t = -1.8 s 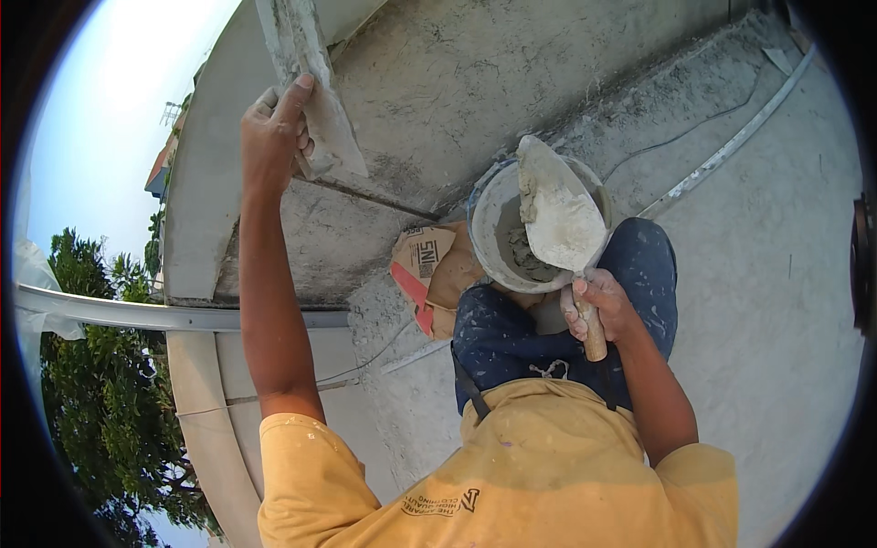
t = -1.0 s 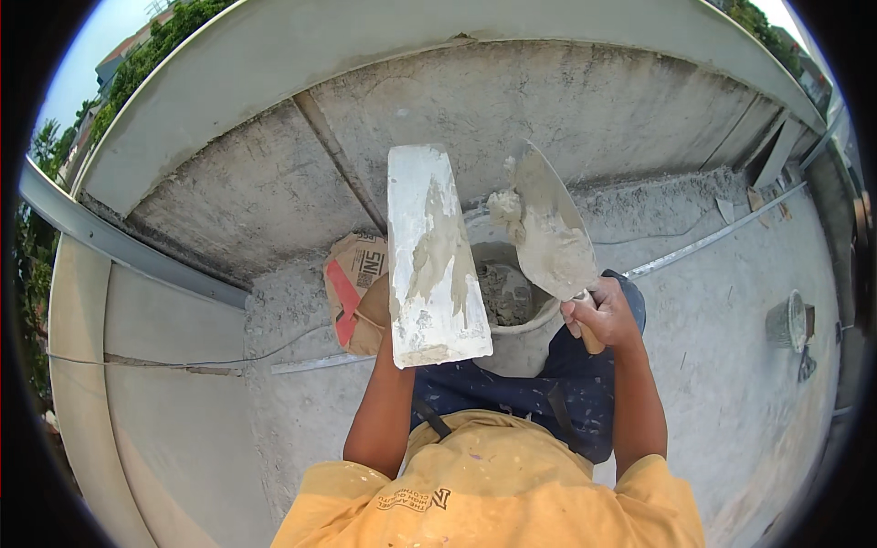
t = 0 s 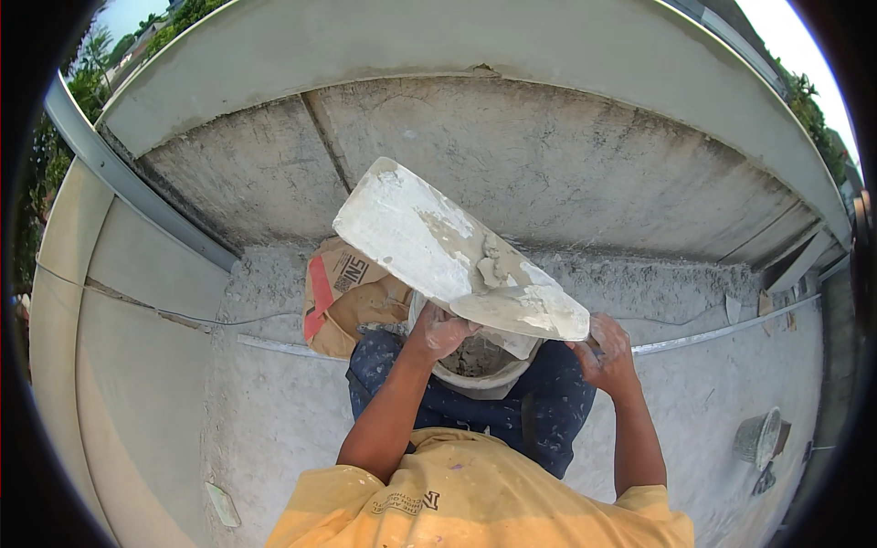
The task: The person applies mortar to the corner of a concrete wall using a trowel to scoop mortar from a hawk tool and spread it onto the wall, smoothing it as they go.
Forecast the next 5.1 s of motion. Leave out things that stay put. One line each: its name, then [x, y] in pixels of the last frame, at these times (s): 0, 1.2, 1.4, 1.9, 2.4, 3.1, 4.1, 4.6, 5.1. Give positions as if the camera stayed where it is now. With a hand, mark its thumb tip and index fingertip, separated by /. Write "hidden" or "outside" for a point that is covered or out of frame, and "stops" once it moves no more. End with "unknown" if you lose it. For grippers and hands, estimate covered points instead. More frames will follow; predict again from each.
pointed trowel with wooden handle: [534, 312] [629, 124] [620, 110] [551, 69] [572, 55] [564, 53] [540, 68] [512, 64] [566, 40]
rectangular plastering float (hawk): [445, 253] [466, 106] [464, 104] [466, 103] [468, 100] [467, 99] [463, 96] [459, 94] [467, 98]
left hand: [466, 316]/[468, 271] [503, 118]/[495, 101] [504, 114]/[496, 98] [506, 109]/[497, 97] stops
right hand: [574, 340]/[583, 323] [669, 190]/[680, 173] [663, 179]/[674, 157] [605, 107]/[617, 100] [624, 100]/[640, 103] [634, 79]/[664, 96] [592, 104]/[605, 91] [576, 108]/[589, 89] [609, 102]/[626, 89]

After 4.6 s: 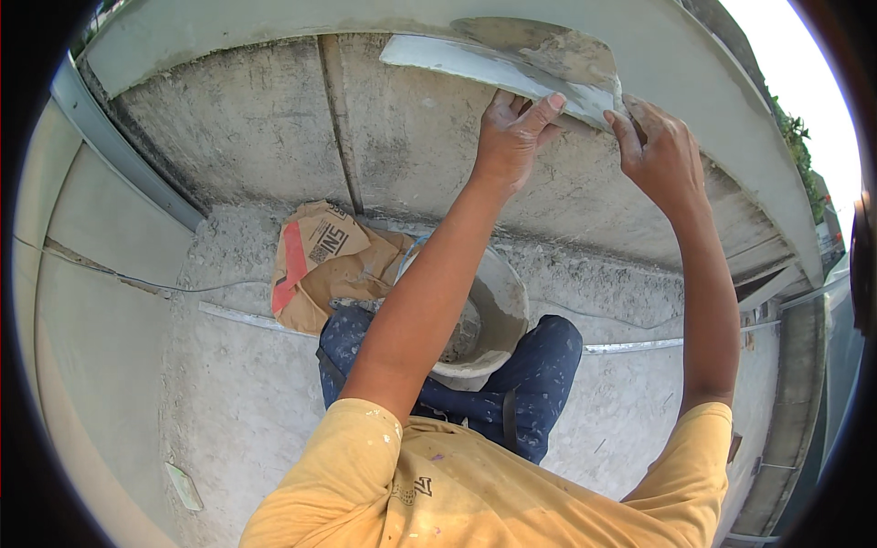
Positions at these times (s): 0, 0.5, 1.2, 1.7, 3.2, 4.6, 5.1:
pointed trowel with wooden handle: [565, 55] [622, 47] [627, 59] [694, 116] [503, 293] [460, 291] [615, 223]
rectangular plastering float (hawk): [502, 71] [509, 77] [513, 78] [514, 78] [425, 340] [391, 257] [437, 28]
left hand: [561, 98]/[540, 78] [561, 97]/[539, 78] [557, 96]/[537, 78] [552, 96]/[533, 71] [361, 318]/[411, 307] [374, 311]/[368, 251] [400, 93]/[375, 40]
right hand: [622, 116]/[634, 100] [652, 118]/[666, 109] [659, 123]/[670, 115] [702, 185]/[708, 179] [531, 351]/[547, 335] [444, 378]/[427, 357] [572, 256]/[556, 235]

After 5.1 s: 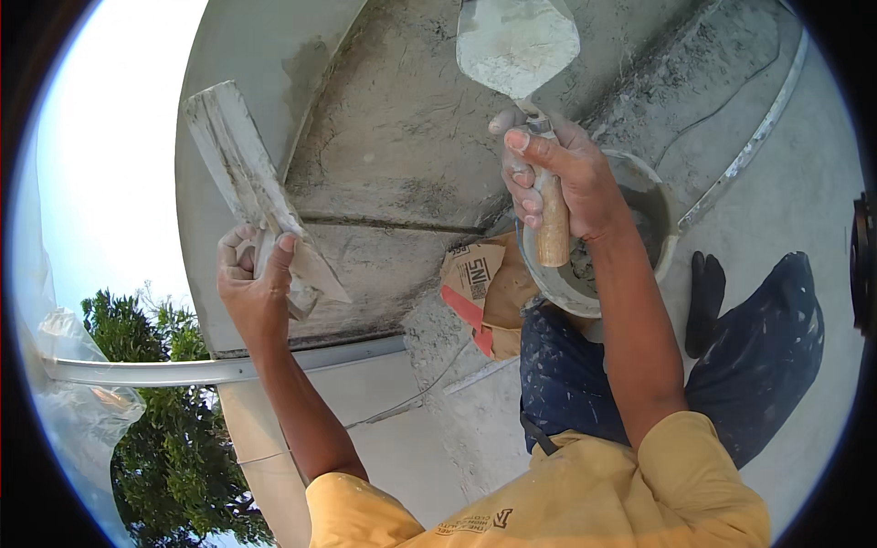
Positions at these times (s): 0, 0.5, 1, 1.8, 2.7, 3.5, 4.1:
pointed trowel with wooden handle: [518, 48] [513, 107] [500, 110] [393, 129] [311, 184] [299, 163] [291, 194]
rectangular plastering float (hawk): [260, 189] [275, 48] [276, 41] [284, 37] [283, 35] stops
left hand: [293, 235]/[262, 230] [277, 92]/[247, 79] [285, 91]/[252, 80] [289, 91]/[254, 82] [288, 91]/[249, 80] [286, 90]/[250, 77] [285, 90]/[246, 83]
right hand: [519, 139]/[503, 133] [524, 160]/[509, 165] [510, 160]/[493, 161] [425, 172]/[404, 202] [333, 245]/[332, 249] [323, 211]/[324, 223] [318, 247]/[322, 259]

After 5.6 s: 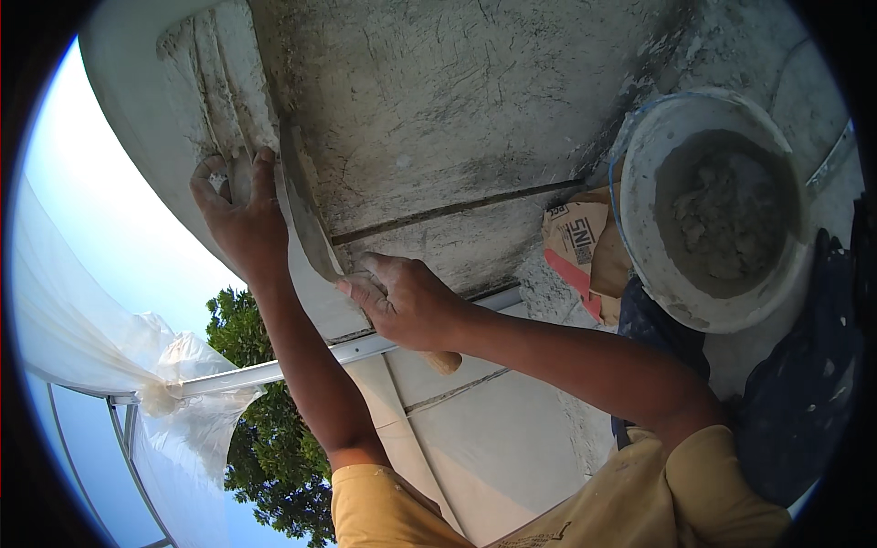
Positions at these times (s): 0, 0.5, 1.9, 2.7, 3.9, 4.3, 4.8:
pointed trowel with wooden handle: [312, 230] [398, 238] [442, 178] [429, 392] [718, 152] [725, 156] [722, 164]
rectangular plastering float (hawk): [225, 107] [229, 111] [197, 72] [514, 354] [599, 286] [641, 239] [605, 217]
white mortar bucket with blue handle: [715, 211] [715, 211] [715, 211] [715, 211] [715, 211] [705, 209] [713, 260]
left hand: [262, 155]/[225, 163] [265, 153]/[229, 160] [215, 97]/[178, 111] [513, 360]/[520, 358] [601, 304]/[597, 284] [666, 234]/[653, 214] [657, 249]/[637, 217]
right hand: [353, 290]/[367, 284] [431, 295]/[443, 288] [465, 245]/[478, 244] [501, 444]/[517, 436] [760, 167]/[763, 156] [766, 182]/[765, 169] [761, 201]/[765, 195]

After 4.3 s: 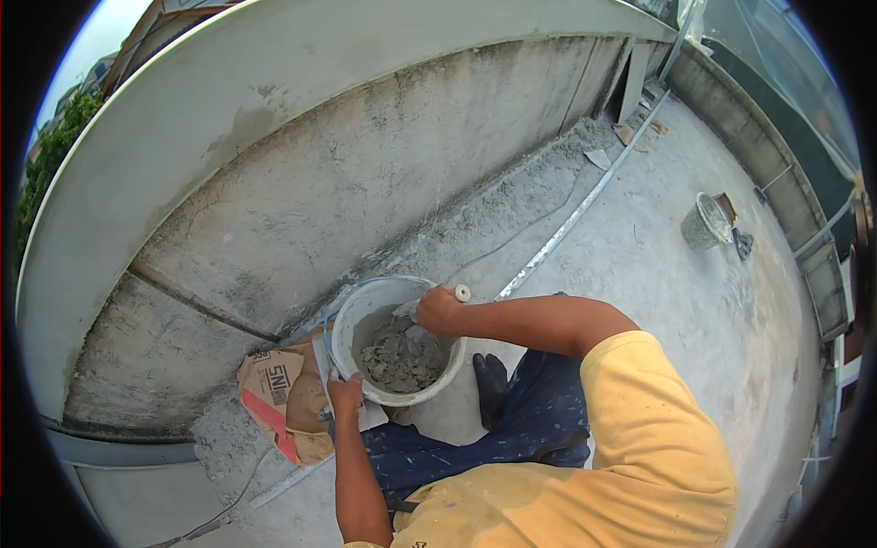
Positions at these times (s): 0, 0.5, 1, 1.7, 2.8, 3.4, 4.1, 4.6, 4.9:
pointed trowel with wooden handle: [408, 315] [408, 317] [424, 327] [445, 338] [432, 344] [447, 350] [438, 372] [450, 364] [446, 391]
rectangular plastering float (hawk): [337, 381] [323, 349] [326, 353] [344, 345] [335, 341] [349, 338] [341, 343] [348, 340] [354, 335]
white mortar bucket with blue handle: [397, 340] [418, 346] [422, 356] [438, 361] [417, 355] [427, 359] [419, 361] [423, 363] [427, 361]
left hand: [360, 372]/[344, 364] [365, 368]/[346, 352] [371, 376]/[349, 360] [392, 381]/[374, 361] [375, 375]/[358, 354] [390, 373]/[372, 351] [380, 377]/[364, 355] [390, 379]/[372, 357] [393, 376]/[376, 353]
right hand: [436, 325]/[435, 320] [434, 332]/[437, 331] [446, 343]/[449, 340] [464, 356]/[464, 353] [459, 365]/[460, 363] [469, 368]/[471, 367] [467, 377]/[480, 378] [478, 368]/[479, 357] [474, 391]/[478, 385]

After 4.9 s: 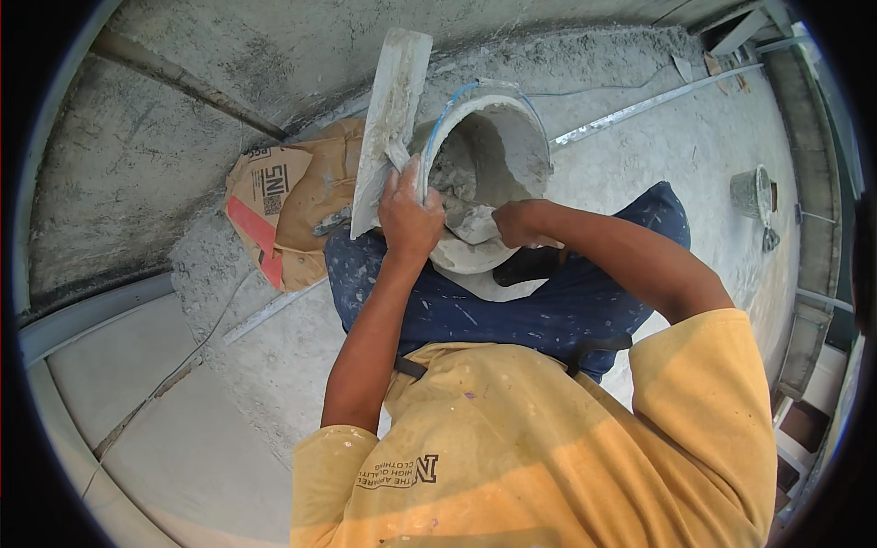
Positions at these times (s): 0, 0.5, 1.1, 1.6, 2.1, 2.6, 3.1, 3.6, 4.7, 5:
pointed trowel with wooden handle: [477, 226] [491, 210] [483, 223] [490, 207] [494, 188] [495, 231] [508, 214] [503, 235] [510, 208] [488, 208]
rectangular plastering float (hawk): [391, 130] [383, 132] [397, 130] [407, 129] [412, 127] [427, 118] [432, 114] [417, 115] [403, 113] [415, 116]
white mortar bucket with blue handle: [484, 181] [478, 179] [488, 186] [493, 186] [494, 186] [500, 187] [503, 188] [497, 188] [488, 182] [498, 181]
left hand: [429, 192]/[415, 158] [423, 190]/[409, 158] [435, 191]/[424, 157] [440, 193]/[430, 158] [444, 190]/[435, 154] [452, 184]/[444, 150] [453, 179]/[448, 143] [443, 175]/[436, 142] [431, 171]/[422, 138] [445, 178]/[438, 144]
right hand: [510, 236]/[514, 230] [520, 207]/[520, 201] [521, 221]/[516, 215] [529, 209]/[522, 201] [534, 201]/[527, 194] [535, 240]/[533, 240] [547, 214]/[541, 207] [549, 224]/[550, 221] [537, 204]/[536, 201] [524, 225]/[521, 220]

